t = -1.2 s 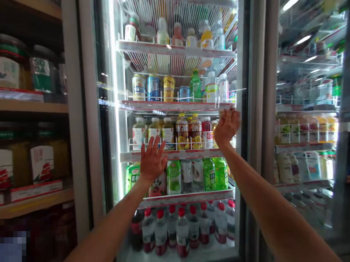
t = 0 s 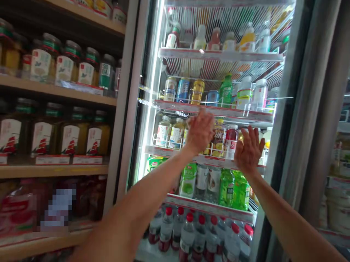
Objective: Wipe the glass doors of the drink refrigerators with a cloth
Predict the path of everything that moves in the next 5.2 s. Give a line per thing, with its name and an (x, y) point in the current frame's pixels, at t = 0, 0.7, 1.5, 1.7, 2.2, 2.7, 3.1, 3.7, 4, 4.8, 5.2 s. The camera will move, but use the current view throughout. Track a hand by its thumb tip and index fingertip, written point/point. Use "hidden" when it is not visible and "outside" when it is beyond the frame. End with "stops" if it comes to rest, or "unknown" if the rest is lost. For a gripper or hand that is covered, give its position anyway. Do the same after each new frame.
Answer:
small pale wiping cloth: (201, 119) (207, 133) (150, 110) (208, 133) (188, 121) (174, 115) (163, 109) (142, 107) (199, 140) (160, 114) (171, 122)
left hand: (206, 129)/(209, 116) (211, 141)/(221, 132) (164, 116)/(162, 103) (209, 140)/(218, 131) (193, 129)/(198, 119) (182, 123)/(183, 112) (175, 120)/(176, 108) (156, 113)/(153, 102) (197, 147)/(208, 140) (173, 123)/(174, 111) (177, 132)/(182, 122)

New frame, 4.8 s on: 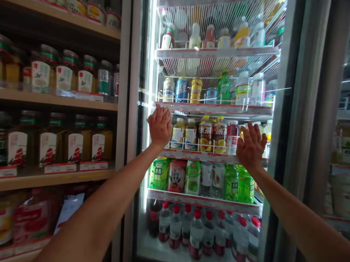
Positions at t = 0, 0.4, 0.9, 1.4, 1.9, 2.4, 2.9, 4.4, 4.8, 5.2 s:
small pale wiping cloth: (161, 115) (173, 123) (194, 150) (185, 138) (208, 132) (212, 128) (196, 115) (276, 116) (220, 127) (207, 131)
left hand: (175, 123)/(175, 112) (179, 132)/(184, 122) (196, 159)/(206, 153) (189, 147)/(197, 140) (207, 140)/(215, 132) (214, 136)/(222, 128) (203, 124)/(205, 112) (174, 133)/(172, 118) (173, 134)/(172, 120) (178, 138)/(178, 123)
right hand: (239, 139)/(242, 126) (240, 139)/(241, 127) (240, 140)/(242, 127) (240, 139)/(242, 127) (239, 139)/(242, 127) (239, 140)/(242, 127) (240, 140)/(242, 127) (269, 118)/(275, 106) (218, 135)/(212, 125) (206, 140)/(201, 128)

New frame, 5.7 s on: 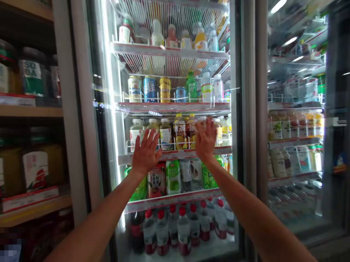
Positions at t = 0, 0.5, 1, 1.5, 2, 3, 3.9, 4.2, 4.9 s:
small pale wiping cloth: (205, 129) (219, 135) (232, 142) (233, 147) (229, 156) (230, 176) (169, 204) (167, 164) (114, 220)
left hand: (160, 149)/(159, 133) (161, 149)/(159, 133) (160, 157)/(159, 143) (160, 157)/(159, 143) (156, 174)/(156, 160) (161, 199)/(156, 185) (142, 219)/(143, 201) (127, 219)/(126, 201) (97, 237)/(93, 216)
right hand: (200, 135)/(199, 124) (215, 143)/(215, 133) (224, 147)/(227, 137) (224, 153)/(228, 142) (218, 161)/(222, 150) (229, 185)/(230, 173) (172, 208)/(160, 205) (165, 181)/(156, 172) (121, 232)/(107, 229)

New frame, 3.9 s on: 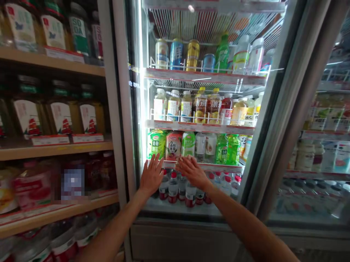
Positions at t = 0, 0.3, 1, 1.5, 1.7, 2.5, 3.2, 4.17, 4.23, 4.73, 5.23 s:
small pale wiping cloth: (184, 163) (187, 130) (142, 165) (171, 174) (186, 149) (208, 174) (243, 146) (257, 145) (261, 136) (266, 120) (249, 114)
left hand: (162, 169)/(164, 156) (151, 166)/(151, 153) (130, 171)/(128, 158) (148, 176)/(148, 162) (162, 175)/(163, 161) (190, 177)/(195, 164) (204, 170)/(211, 159) (202, 149)/(207, 140) (201, 146)/(205, 136) (183, 136)/(185, 125) (180, 137)/(182, 125)
right hand: (186, 167)/(177, 162) (183, 144)/(177, 135) (146, 173)/(137, 169) (172, 178)/(162, 175) (185, 163)/(177, 156) (208, 178)/(199, 172) (233, 156)/(234, 145) (253, 151)/(258, 140) (253, 141)/(259, 130) (255, 126)/(261, 113) (241, 124)/(245, 111)

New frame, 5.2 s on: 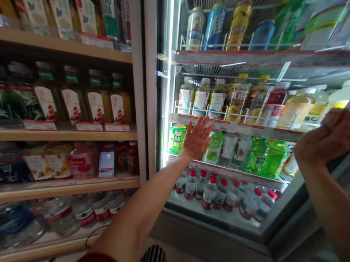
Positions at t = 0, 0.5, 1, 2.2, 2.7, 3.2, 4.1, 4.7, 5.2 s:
small pale wiping cloth: (334, 119) (312, 104) (256, 124) (242, 116) (197, 91) (217, 85) outside outside (263, 47)
left hand: (209, 138)/(213, 124) (210, 138)/(214, 125) (259, 136)/(262, 118) (239, 127)/(255, 118) (204, 110)/(208, 95) (214, 93)/(219, 75) outside outside (277, 59)/(284, 35)
right hand: (309, 132)/(326, 113) (283, 120)/(303, 98) (246, 143)/(259, 121) (310, 116)/(328, 95) unknown

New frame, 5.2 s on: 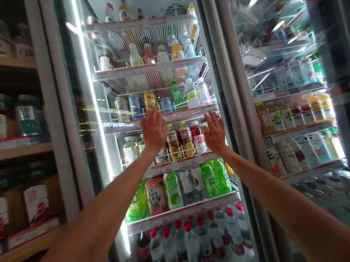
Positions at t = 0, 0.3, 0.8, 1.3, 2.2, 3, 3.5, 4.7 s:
small pale wiping cloth: (154, 121) (148, 134) (156, 141) (165, 147) (128, 141) (141, 142) (155, 153) (127, 143)
left hand: (165, 124)/(162, 113) (152, 141)/(154, 131) (162, 148)/(166, 139) (170, 153)/(175, 144) (138, 144)/(133, 132) (147, 148)/(147, 135) (162, 161)/(167, 150) (138, 147)/(137, 135)
right hand: (204, 127)/(204, 115) (193, 130)/(191, 118) (194, 131)/(191, 119) (194, 131)/(192, 120) (195, 132)/(192, 121) stops

